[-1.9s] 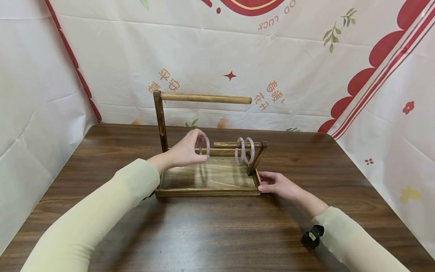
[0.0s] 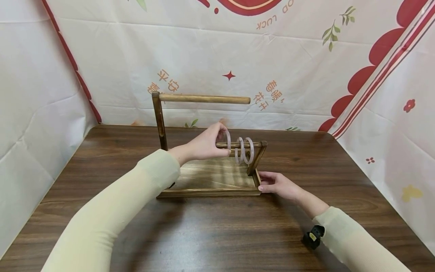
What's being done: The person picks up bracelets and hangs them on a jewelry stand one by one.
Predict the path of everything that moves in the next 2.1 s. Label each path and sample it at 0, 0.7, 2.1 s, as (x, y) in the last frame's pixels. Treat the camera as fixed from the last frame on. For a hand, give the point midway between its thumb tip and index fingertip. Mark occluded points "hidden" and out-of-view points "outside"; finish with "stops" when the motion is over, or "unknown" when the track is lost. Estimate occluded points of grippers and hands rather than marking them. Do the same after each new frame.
pale lilac bangle bracelet: (226, 141) (232, 144) (234, 149)

